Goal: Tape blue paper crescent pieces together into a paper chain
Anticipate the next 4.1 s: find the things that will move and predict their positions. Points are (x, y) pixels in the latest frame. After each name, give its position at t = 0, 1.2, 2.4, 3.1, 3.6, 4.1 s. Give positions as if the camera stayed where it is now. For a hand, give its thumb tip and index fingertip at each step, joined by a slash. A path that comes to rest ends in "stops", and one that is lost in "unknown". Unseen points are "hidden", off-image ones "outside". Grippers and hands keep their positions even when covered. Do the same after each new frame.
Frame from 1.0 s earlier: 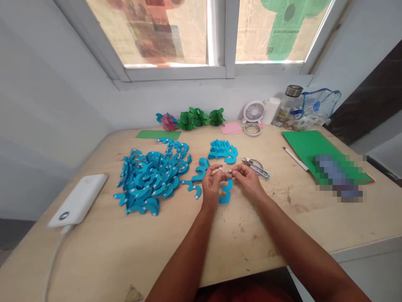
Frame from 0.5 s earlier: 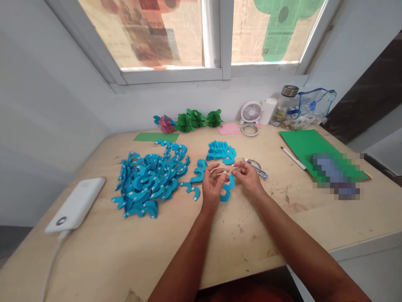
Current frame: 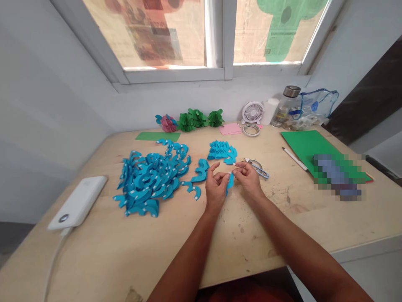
left hand: (230, 175)/(220, 164) (231, 175)/(228, 168) (229, 179)/(228, 171) (226, 179)/(225, 168) (224, 176)/(222, 166) (220, 172)/(215, 163)
right hand: (233, 171)/(236, 166) (239, 166)/(243, 163) (234, 168)/(235, 172) (235, 168)/(235, 172) (234, 171)/(233, 175) (233, 173)/(232, 175)

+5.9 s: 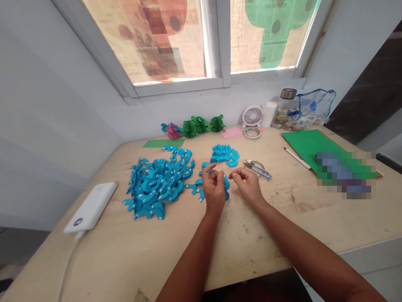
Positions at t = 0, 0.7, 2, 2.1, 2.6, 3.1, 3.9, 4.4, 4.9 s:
blue paper double-crescent piece: (227, 185) (233, 184) (229, 183) (229, 183) (225, 182) (230, 183) (233, 179) (229, 178) (228, 179)
left hand: (223, 172)/(216, 165) (217, 170)/(220, 166) (223, 172)/(233, 171) (224, 172)/(233, 171) (218, 170)/(220, 165) unknown
right hand: (233, 175)/(230, 179) (237, 171)/(237, 174) (236, 171)/(235, 172) (235, 171)/(235, 172) (234, 171)/(234, 174) (235, 170)/(234, 174) (239, 168)/(238, 171) (231, 177)/(232, 181) (231, 178)/(232, 183)

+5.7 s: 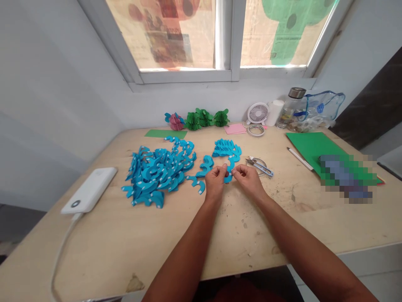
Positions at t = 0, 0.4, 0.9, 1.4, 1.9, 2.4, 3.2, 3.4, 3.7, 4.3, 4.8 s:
blue paper double-crescent piece: (230, 172) (229, 172) (230, 173) (230, 173) (232, 172) (229, 172) (229, 172) (231, 171) (233, 168) (234, 166) (240, 164)
left hand: (228, 163)/(227, 175) (227, 163)/(227, 175) (227, 164)/(228, 176) (228, 163)/(230, 174) (234, 167)/(232, 174) (230, 167)/(229, 174) (231, 166)/(230, 174) (233, 167)/(232, 172) (233, 168)/(232, 171) (235, 169)/(232, 170) (228, 165)/(231, 169)
right hand: (233, 172)/(232, 177) (233, 172)/(232, 177) (233, 172)/(232, 176) (234, 170)/(234, 175) (235, 170)/(235, 175) (234, 169)/(231, 173) (232, 170)/(233, 171) (233, 170)/(234, 172) (237, 167)/(236, 168) (238, 165)/(239, 168) (244, 161)/(245, 162)

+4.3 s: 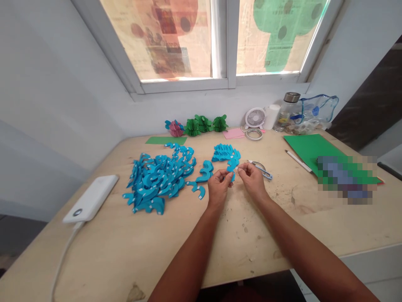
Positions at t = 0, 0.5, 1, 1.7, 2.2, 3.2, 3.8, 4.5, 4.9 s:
right hand: (237, 169)/(238, 172) (243, 164)/(243, 165) (244, 164)/(244, 165) (238, 170)/(235, 170) (236, 172)/(233, 172) (233, 173)/(232, 176) (231, 175)/(228, 174) (240, 167)/(237, 169) (238, 167)/(238, 172)

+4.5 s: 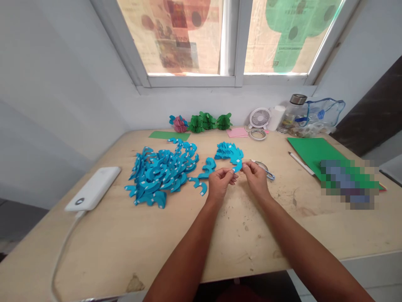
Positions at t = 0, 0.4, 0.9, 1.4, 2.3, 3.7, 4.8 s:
blue paper double-crescent piece: (237, 164) (238, 165) (238, 165) (238, 166) (237, 166) (227, 167) (229, 175)
left hand: (235, 171)/(236, 174) (237, 173)/(236, 175) (234, 171)/(236, 173) (234, 170)/(235, 173) (233, 169)/(231, 174) (227, 168)/(226, 163) (231, 171)/(229, 170)
right hand: (244, 165)/(240, 168) (242, 166)/(241, 171) (242, 166)/(241, 171) (241, 166)/(240, 172) (238, 169)/(237, 174) (230, 176)/(233, 180) (258, 161)/(255, 161)

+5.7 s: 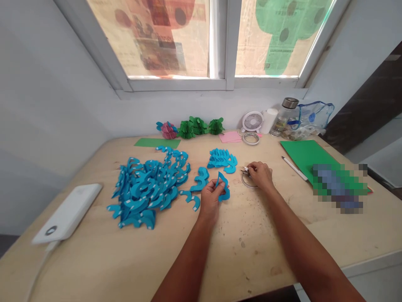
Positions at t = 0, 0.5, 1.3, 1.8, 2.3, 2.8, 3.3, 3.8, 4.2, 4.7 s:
blue paper double-crescent piece: (224, 187) (224, 187) (224, 186) (225, 188) (225, 193) (227, 193) (226, 194) (223, 195) (223, 195) (227, 196)
right hand: (250, 168)/(248, 169) (249, 168)/(248, 171) (248, 164)/(246, 166) (226, 179)/(224, 181) (226, 182)/(225, 183) (225, 180)/(224, 182) (226, 180)/(224, 182) (223, 182)/(221, 184) (225, 181)/(221, 182) (227, 180)/(224, 182)

